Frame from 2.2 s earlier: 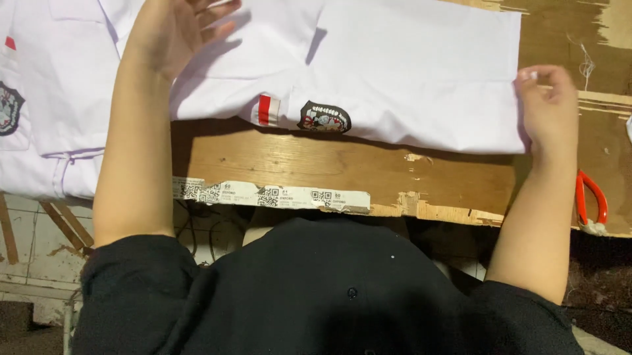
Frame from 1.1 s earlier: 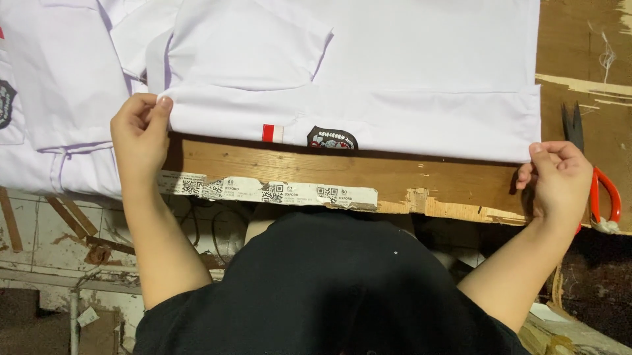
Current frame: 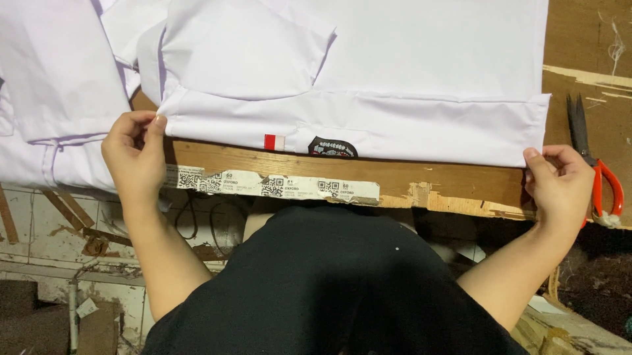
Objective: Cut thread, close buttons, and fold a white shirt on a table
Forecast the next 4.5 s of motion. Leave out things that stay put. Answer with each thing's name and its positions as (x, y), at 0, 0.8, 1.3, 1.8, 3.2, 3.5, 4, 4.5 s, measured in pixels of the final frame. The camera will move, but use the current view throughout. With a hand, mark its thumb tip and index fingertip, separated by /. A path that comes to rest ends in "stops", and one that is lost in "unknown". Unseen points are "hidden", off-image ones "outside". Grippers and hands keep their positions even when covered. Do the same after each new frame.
white short-sleeved shirt with badge: (348, 75) (353, 72) (353, 72) (353, 72) (362, 58) (363, 59) (372, 56) (375, 58)
left hand: (159, 118)/(158, 117) (274, 111)/(254, 66) (224, 115)/(186, 77) (324, 124)/(315, 79) (238, 18)/(241, 9) (217, 45)/(222, 59) (214, 88)/(242, 60) (200, 50)/(246, 59)
right hand: (531, 150)/(534, 157) (404, 134)/(423, 93) (496, 129)/(542, 108) (388, 127)/(397, 93) (333, 51)/(345, 20) (349, 54)/(343, 51) (345, 72)/(346, 98) (334, 81)/(348, 90)

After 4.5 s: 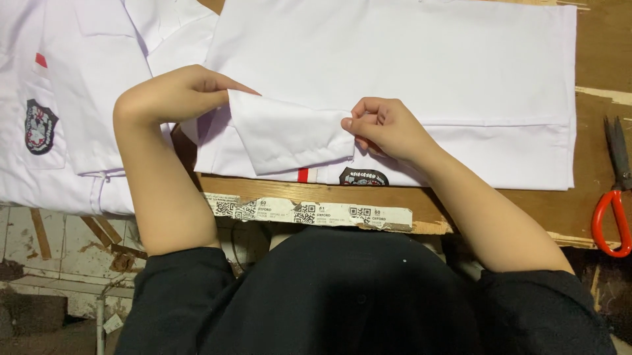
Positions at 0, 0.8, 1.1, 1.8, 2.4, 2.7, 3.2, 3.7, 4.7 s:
white short-sleeved shirt with badge: (383, 95) (385, 94) (383, 97) (360, 95) (360, 95) (360, 95) (355, 89) (359, 81) (334, 110)
left hand: (215, 98)/(258, 102) (238, 100)/(242, 103) (234, 99)/(241, 98) (264, 52)/(252, 23) (283, 16)/outside outside outside outside (188, 82)/(171, 63)
right hand: (343, 122)/(357, 130) (324, 154)/(306, 125) (319, 170)/(304, 125) (382, 82)/(395, 33) outside (447, 5)/outside (549, 2)/outside (588, 10)/(603, 5) (553, 91)/(572, 75)

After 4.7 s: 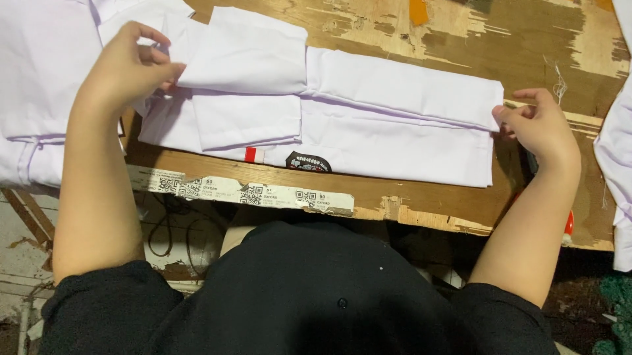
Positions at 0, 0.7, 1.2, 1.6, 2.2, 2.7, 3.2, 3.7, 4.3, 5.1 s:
white short-sleeved shirt with badge: (316, 108) (318, 100) (326, 98) (332, 99) (357, 106) (357, 101) (355, 98) (355, 98) (349, 101) (347, 104)
left hand: (178, 69)/(163, 49) (168, 10)/(166, 20) outside (244, 43)/(227, 20) (241, 39)/(233, 33) (221, 99)/(265, 64) (247, 32)/(264, 42) (307, 113)/(312, 66) (288, 111)/(299, 119) (272, 87)/(267, 91)
right hand: (498, 109)/(513, 98) (508, 77)/(519, 81) (523, 72)/(542, 55) (516, 60)/(523, 49) (327, 61)/(336, 44) (354, 102)/(345, 87) (319, 185)/(290, 113) (317, 189)/(300, 144) (328, 160)/(309, 140) (332, 97)/(341, 77)

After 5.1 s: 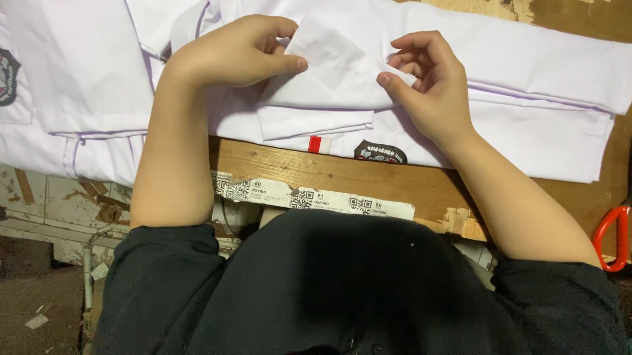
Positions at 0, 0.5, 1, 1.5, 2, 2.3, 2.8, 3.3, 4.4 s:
white short-sleeved shirt with badge: (400, 87) (407, 87) (404, 90) (364, 60) (349, 52) (347, 60) (353, 61) (355, 62) (302, 54)
left hand: (305, 63)/(299, 67) (324, 33)/outside (354, 98)/(361, 44) (500, 132)/(506, 57) (543, 101)/(525, 39) (548, 71)/(520, 32) (551, 71)/(544, 16) (562, 109)/(563, 52) (465, 11)/outside
right hand: (381, 76)/(396, 49) (380, 88)/(384, 67) (427, 99)/(439, 43) (580, 58)/(620, 93) (576, 54)/(631, 85) (585, 60)/(619, 102) (592, 70)/(622, 78) (600, 71)/(626, 52) (569, 18)/(560, 14)

